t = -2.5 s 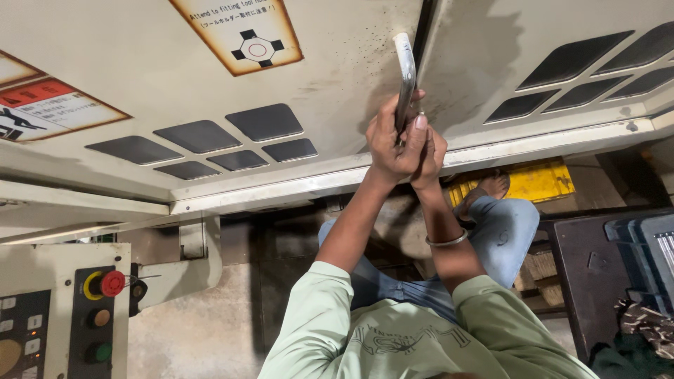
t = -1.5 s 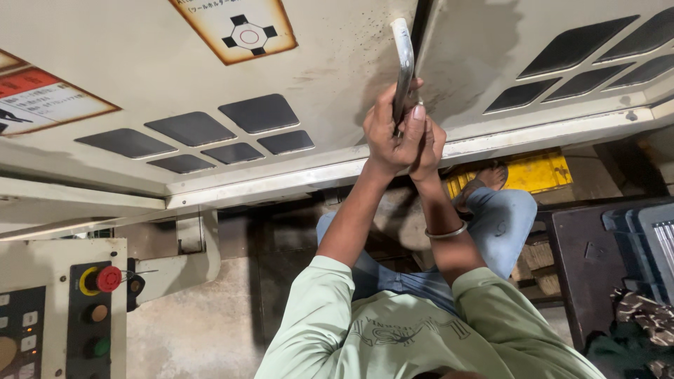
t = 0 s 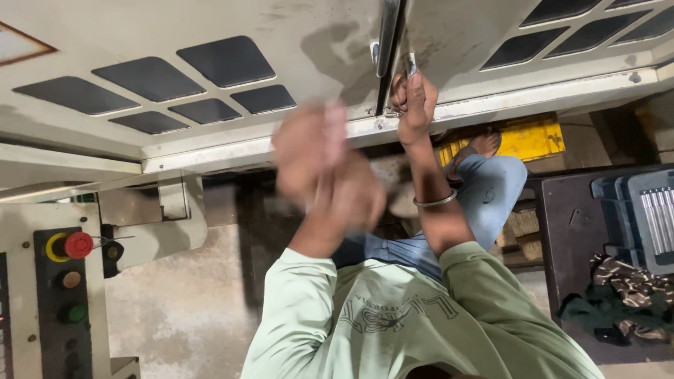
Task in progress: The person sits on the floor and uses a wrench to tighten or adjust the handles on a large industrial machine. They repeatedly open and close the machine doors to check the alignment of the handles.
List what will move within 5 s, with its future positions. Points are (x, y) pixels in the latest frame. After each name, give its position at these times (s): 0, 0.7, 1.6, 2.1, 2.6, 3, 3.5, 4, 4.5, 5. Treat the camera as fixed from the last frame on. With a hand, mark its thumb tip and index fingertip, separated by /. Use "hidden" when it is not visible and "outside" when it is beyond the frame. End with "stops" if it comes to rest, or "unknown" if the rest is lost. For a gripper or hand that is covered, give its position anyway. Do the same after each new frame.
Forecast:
left hand: (350, 190)/(336, 141) (409, 68)/(389, 34) (395, 74)/(378, 48) stops
right hand: (419, 78)/(404, 98) (405, 89)/(391, 84) (393, 95)/(387, 86) (393, 96)/(388, 90) stops

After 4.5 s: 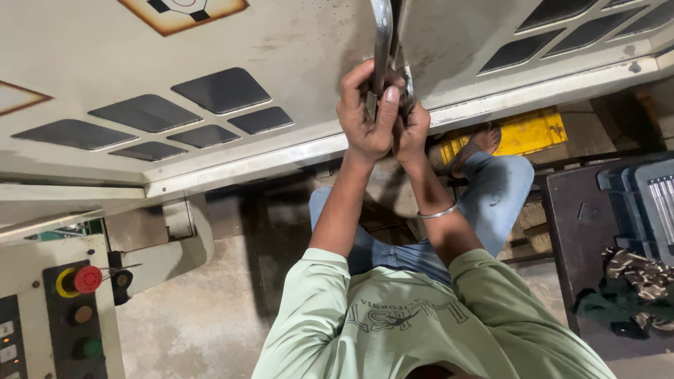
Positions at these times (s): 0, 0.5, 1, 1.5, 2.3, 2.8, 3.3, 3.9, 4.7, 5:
left hand: (390, 89)/(374, 62) (390, 86)/(376, 59) (394, 76)/(380, 50) (389, 75)/(374, 46) (377, 104)/(360, 78) (379, 107)/(363, 79) (379, 101)/(365, 74) stops
right hand: (391, 104)/(386, 99) (391, 103)/(387, 96) (396, 94)/(390, 89) (391, 92)/(389, 92) (383, 120)/(385, 123) (385, 123)/(386, 125) (384, 119)/(386, 121) stops

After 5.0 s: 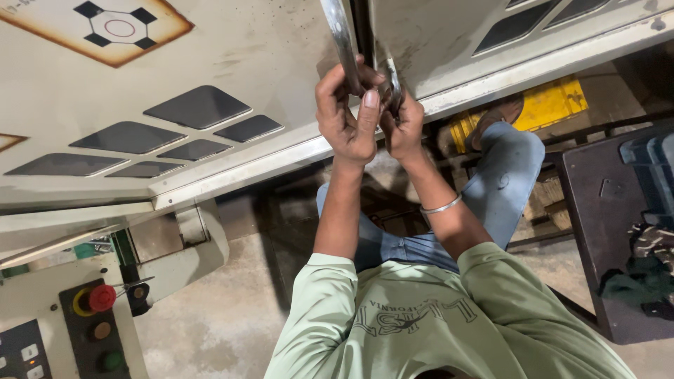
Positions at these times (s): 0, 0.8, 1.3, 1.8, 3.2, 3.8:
left hand: (372, 91)/(351, 61) (371, 90)/(349, 60) (370, 90)/(349, 60) (370, 89)/(349, 59) (379, 79)/(359, 49) (384, 73)/(365, 41)
right hand: (385, 107)/(383, 104) (383, 107)/(383, 106) (381, 105)/(383, 104) (381, 104)/(384, 106) (385, 96)/(384, 87) (390, 89)/(387, 75)

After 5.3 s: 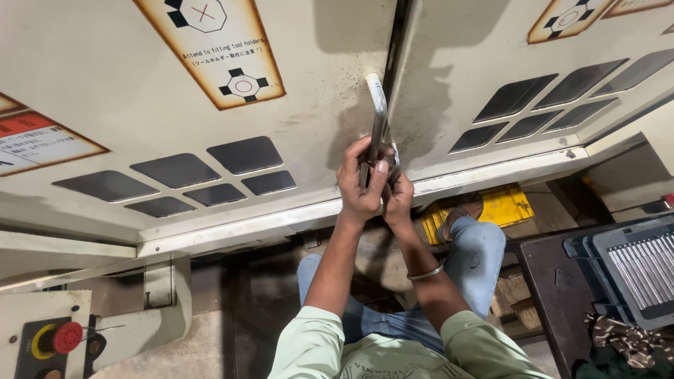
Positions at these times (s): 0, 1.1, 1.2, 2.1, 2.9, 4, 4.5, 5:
left hand: (382, 162)/(372, 138) (381, 162)/(371, 138) (381, 162)/(370, 138) (383, 161)/(372, 136) (386, 163)/(376, 138) (422, 137)/(418, 110) (441, 134)/(433, 126) (421, 144)/(424, 139)
right hand: (380, 177)/(379, 169) (380, 177)/(378, 166) (380, 178)/(378, 166) (380, 175)/(379, 165) (381, 172)/(382, 159) (380, 181)/(373, 173) (422, 162)/(418, 157) (399, 177)/(399, 169)

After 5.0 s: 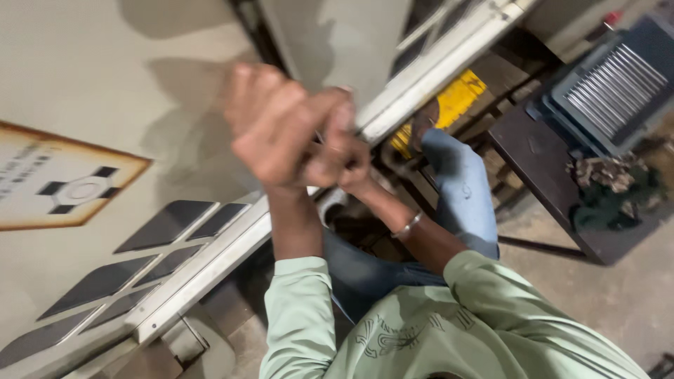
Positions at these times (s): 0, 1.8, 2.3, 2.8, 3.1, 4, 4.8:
small bunch of steel rods: hidden hidden hidden hidden outside outside (461, 208)
left hand: (336, 104)/(337, 95) (644, 140)/(614, 120) (642, 138)/(610, 121) (640, 138)/(607, 123) (640, 137)/(609, 122) (647, 127)/(622, 123) (410, 206)/(413, 207)

